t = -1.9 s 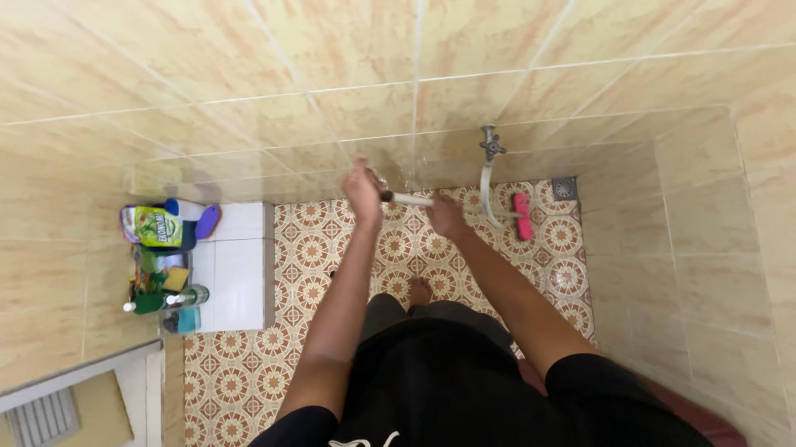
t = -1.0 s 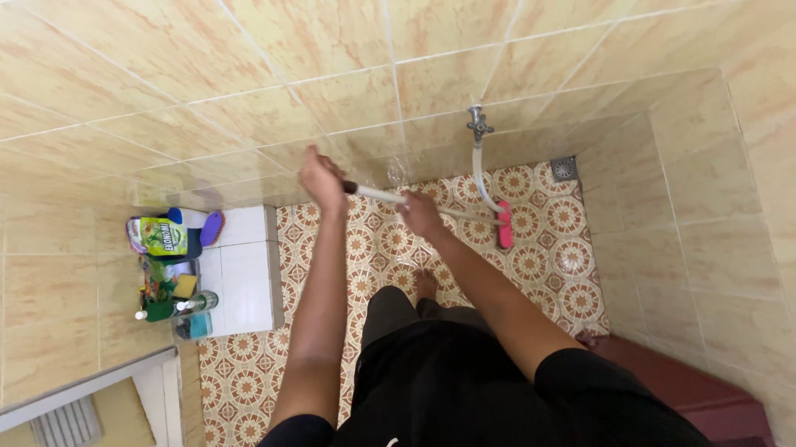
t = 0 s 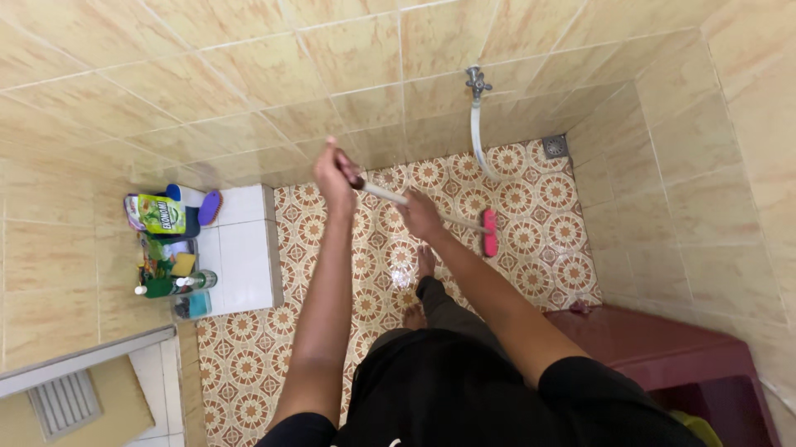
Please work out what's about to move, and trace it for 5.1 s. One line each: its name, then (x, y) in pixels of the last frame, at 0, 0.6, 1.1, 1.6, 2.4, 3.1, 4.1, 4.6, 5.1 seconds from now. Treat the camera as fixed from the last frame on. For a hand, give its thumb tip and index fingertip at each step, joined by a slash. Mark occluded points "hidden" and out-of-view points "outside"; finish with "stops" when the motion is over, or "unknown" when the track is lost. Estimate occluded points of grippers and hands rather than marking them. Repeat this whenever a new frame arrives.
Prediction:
long-handled pink floor brush: (445, 216) (479, 274) (476, 308) (492, 355) (478, 356) outside (260, 437) (290, 305) (270, 314)
left hand: (329, 140)/(341, 163) (374, 229)/(389, 247) (354, 272)/(365, 297) (374, 363)/(395, 379) (385, 404)/(402, 421) outside outside (272, 408)/(291, 405) (232, 443)/(255, 440)
right hand: (396, 206)/(402, 204) (430, 264)/(436, 261) (423, 296)/(429, 290) (445, 352)/(446, 345) (448, 364)/(446, 356) outside outside (322, 310)/(310, 308) (302, 330)/(290, 326)

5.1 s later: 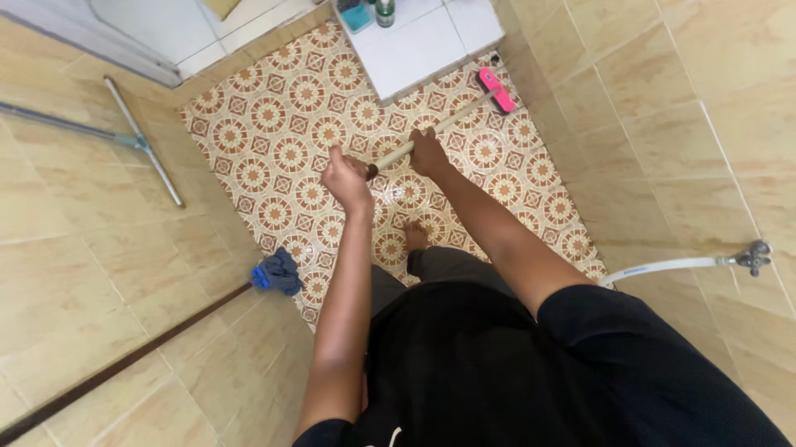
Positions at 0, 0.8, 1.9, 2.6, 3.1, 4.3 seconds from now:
long-handled pink floor brush: (445, 123) (384, 145) (291, 160) (291, 180) (200, 214) (183, 182)
left hand: (334, 145)/(349, 169) (225, 176)/(248, 196) (93, 180)/(120, 198) (154, 223)/(180, 234) (36, 321)/(67, 325) (89, 328)/(107, 316)
right hand: (412, 153)/(413, 139) (341, 171)/(347, 162) (261, 180)/(276, 170) (278, 204)/(280, 187) (203, 243)/(206, 233) (206, 231)/(203, 222)

